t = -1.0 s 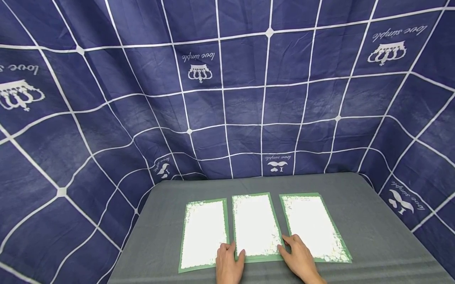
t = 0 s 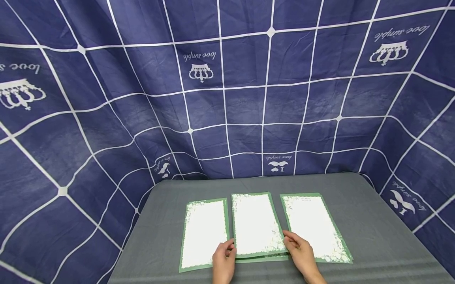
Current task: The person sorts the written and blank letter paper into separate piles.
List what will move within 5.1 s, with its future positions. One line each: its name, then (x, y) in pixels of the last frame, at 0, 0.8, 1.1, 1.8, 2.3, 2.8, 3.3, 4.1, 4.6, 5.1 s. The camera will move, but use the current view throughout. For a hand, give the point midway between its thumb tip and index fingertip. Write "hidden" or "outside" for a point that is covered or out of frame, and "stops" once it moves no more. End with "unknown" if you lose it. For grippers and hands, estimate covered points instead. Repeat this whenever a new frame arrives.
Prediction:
green-bordered letter paper: (256, 224) (245, 226) (234, 225) (209, 230) (207, 231) stops
left hand: (233, 249) (220, 252) (208, 254) (179, 260) (177, 263) (175, 262) (176, 262) (182, 254) (227, 246) (237, 251)
right hand: (283, 238) (270, 240) (257, 242) (231, 246) (229, 247) (226, 247) (225, 250) (247, 238) (280, 233) (281, 237)

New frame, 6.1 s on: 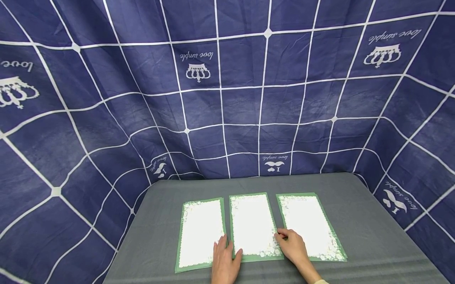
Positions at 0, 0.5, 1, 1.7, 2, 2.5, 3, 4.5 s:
green-bordered letter paper: (253, 226) (254, 224) (255, 224) (265, 217) (274, 218) (296, 219) (306, 223) (306, 228)
left hand: (235, 251) (234, 244) (234, 246) (241, 244) (251, 245) (275, 245) (288, 249) (294, 255)
right hand: (275, 236) (276, 234) (276, 235) (290, 232) (300, 233) (323, 234) (334, 236) (338, 242)

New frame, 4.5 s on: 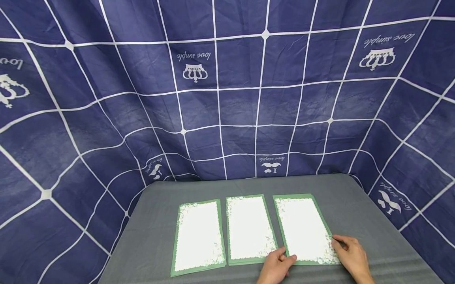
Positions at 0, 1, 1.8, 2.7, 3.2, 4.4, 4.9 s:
green-bordered letter paper: (250, 229) (250, 229) (250, 229) (253, 235) (252, 232) (237, 228) (217, 232)
left hand: (291, 257) (235, 243) (231, 246) (233, 248) (232, 244) (210, 245) (187, 247)
right hand: (335, 242) (284, 232) (272, 237) (271, 237) (272, 236) (259, 231) (236, 235)

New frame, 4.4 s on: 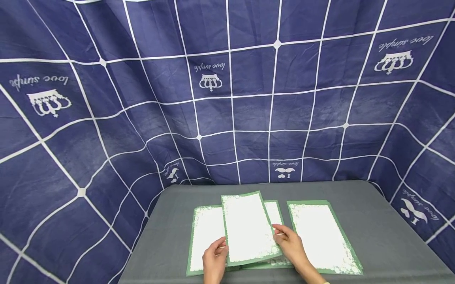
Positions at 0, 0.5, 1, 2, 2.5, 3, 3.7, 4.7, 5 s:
green-bordered letter paper: (249, 227) (230, 230) (217, 234) (214, 239) stops
left hand: (224, 246) (201, 247) (188, 252) (186, 261) (188, 253) (223, 244) (240, 250) stops
right hand: (271, 235) (249, 238) (237, 242) (233, 249) (238, 246) (269, 236) (284, 241) stops

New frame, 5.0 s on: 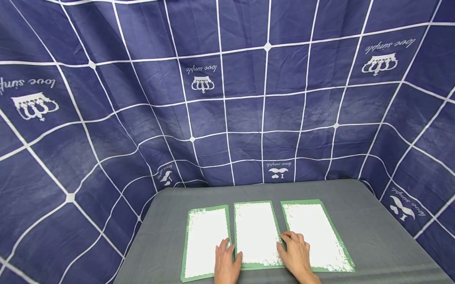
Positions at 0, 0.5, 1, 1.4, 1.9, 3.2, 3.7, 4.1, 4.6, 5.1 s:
green-bordered letter paper: (257, 234) (258, 232) (258, 231) (262, 227) (275, 226) (312, 233) stops
left hand: (237, 254) (237, 248) (237, 248) (239, 249) (251, 245) (290, 252) (292, 255) (291, 254) (283, 250) (252, 246)
right hand: (277, 242) (277, 241) (279, 238) (285, 236) (300, 235) (342, 244) (344, 246) (345, 247) (321, 241) (287, 244)

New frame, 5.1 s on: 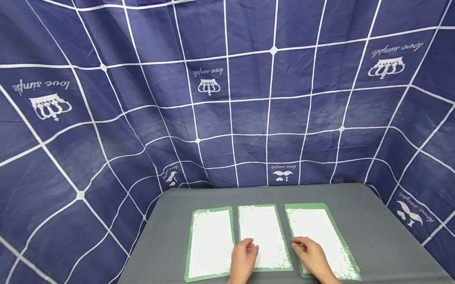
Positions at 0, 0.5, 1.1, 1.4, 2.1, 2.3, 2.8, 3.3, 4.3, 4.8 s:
green-bordered letter paper: (262, 237) (262, 237) (262, 237) (262, 237) (262, 237) (258, 236) (256, 234) (260, 234) (261, 230) (253, 223)
left hand: (256, 248) (245, 257) (244, 256) (245, 256) (245, 257) (245, 256) (240, 252) (240, 250) (238, 245) (229, 242)
right hand: (291, 246) (288, 250) (286, 251) (285, 252) (283, 248) (283, 248) (284, 246) (286, 246) (287, 242) (280, 235)

